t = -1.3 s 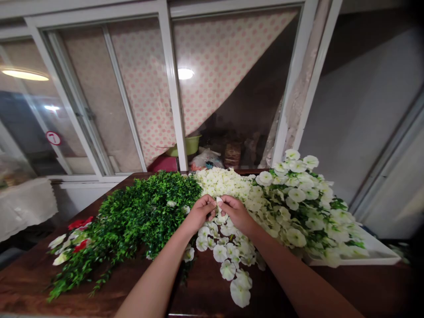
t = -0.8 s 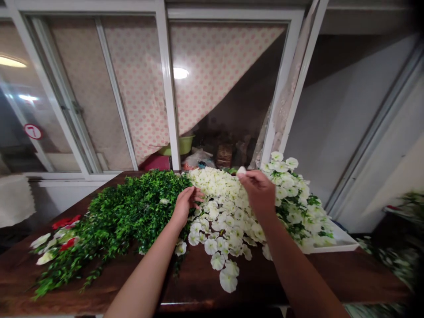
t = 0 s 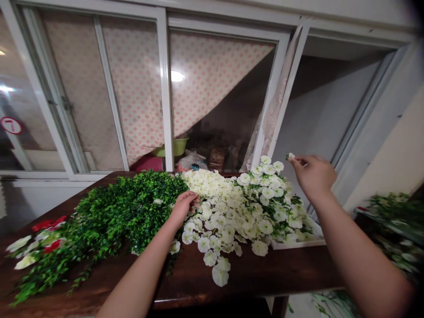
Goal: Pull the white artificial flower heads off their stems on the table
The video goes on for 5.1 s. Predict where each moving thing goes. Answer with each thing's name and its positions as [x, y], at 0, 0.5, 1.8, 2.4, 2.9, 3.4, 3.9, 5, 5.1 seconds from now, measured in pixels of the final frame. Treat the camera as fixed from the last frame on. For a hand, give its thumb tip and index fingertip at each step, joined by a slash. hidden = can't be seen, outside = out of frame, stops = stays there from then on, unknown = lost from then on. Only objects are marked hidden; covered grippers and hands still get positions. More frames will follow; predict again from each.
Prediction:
white artificial flower with green sprig: [290, 157] [283, 175] hidden hidden hidden hidden hidden hidden hidden
left hand: [198, 195]/[198, 198] [200, 197]/[199, 200] [196, 200]/[197, 202] [203, 204]/[203, 203] [195, 198]/[196, 190] [177, 198]/[176, 195] [180, 195]/[180, 194] [202, 200]/[201, 208] [202, 201]/[201, 209]
right hand: [291, 158]/[295, 159] [283, 177]/[286, 177] [206, 202]/[205, 203] [204, 201]/[204, 203] [204, 205]/[205, 207] [209, 198]/[211, 201] [207, 199]/[211, 202] [207, 198]/[207, 202] [207, 198]/[207, 202]

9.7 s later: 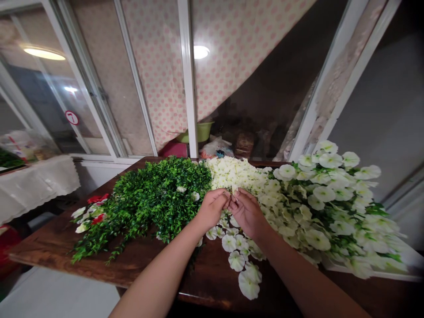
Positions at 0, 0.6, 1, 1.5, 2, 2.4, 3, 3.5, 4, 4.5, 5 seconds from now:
white artificial flower with green sprig: [234, 191] [233, 190] [233, 191] [232, 191] [233, 190] [231, 191] [240, 188] [271, 168] [313, 156] [350, 145] hidden
left hand: [230, 193]/[228, 208] [229, 194]/[228, 206] [229, 194]/[227, 207] [229, 195]/[225, 208] [230, 196]/[225, 208] [231, 196]/[227, 208] [226, 186]/[231, 193] [220, 185]/[222, 192] [223, 188]/[224, 195] [224, 190]/[225, 197] [227, 192]/[227, 198]
right hand: [234, 192]/[237, 199] [234, 192]/[236, 199] [234, 193]/[237, 200] [232, 193]/[235, 200] [233, 194]/[235, 201] [233, 194]/[235, 200] [245, 185]/[250, 192] [273, 170]/[271, 172] unknown

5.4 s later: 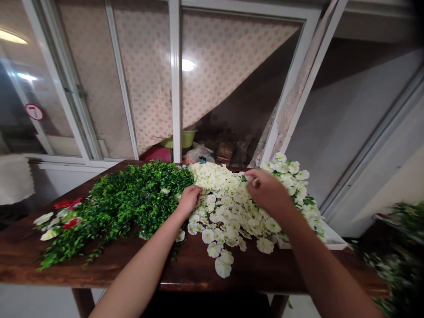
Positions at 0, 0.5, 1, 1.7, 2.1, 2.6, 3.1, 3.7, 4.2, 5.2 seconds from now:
left hand: [202, 188]/[203, 194] [204, 205]/[204, 209] [209, 198]/[205, 201] [210, 195]/[206, 193] [208, 194]/[208, 191] [203, 194]/[202, 198] [205, 190]/[204, 198] [209, 189]/[205, 198] [208, 186]/[207, 198] [207, 189]/[202, 199]
right hand: [252, 182]/[246, 176] [215, 202]/[214, 199] [218, 195]/[219, 194] [211, 194]/[212, 196] [212, 193]/[212, 193] [214, 194]/[212, 192] [210, 192]/[208, 195] [210, 192]/[210, 195] [211, 191]/[211, 195] [208, 195]/[207, 196]

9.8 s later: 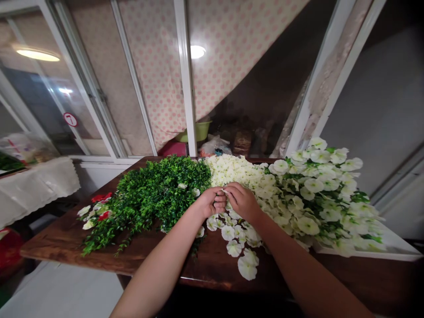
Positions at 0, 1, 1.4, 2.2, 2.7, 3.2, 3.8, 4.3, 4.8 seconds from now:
white artificial flower with green sprig: [224, 191] [340, 122] [350, 133] hidden hidden hidden hidden hidden hidden
white artificial flower head: hidden hidden hidden hidden hidden [228, 192] [225, 188] [229, 189] [239, 188]
left hand: [226, 190]/[217, 194] [217, 181]/[219, 186] [222, 185]/[224, 191] [221, 186]/[222, 191] [220, 184]/[222, 190] [224, 199]/[224, 196] [225, 190]/[225, 191] [226, 191]/[228, 194] [205, 199]/[204, 198]
right hand: [228, 194]/[222, 192] [346, 129]/[351, 130] [355, 133]/[360, 139] [341, 139]/[348, 153] [263, 184]/[259, 184] [232, 193]/[228, 189] [229, 188]/[225, 188] [227, 190]/[232, 193] [239, 183]/[240, 186]

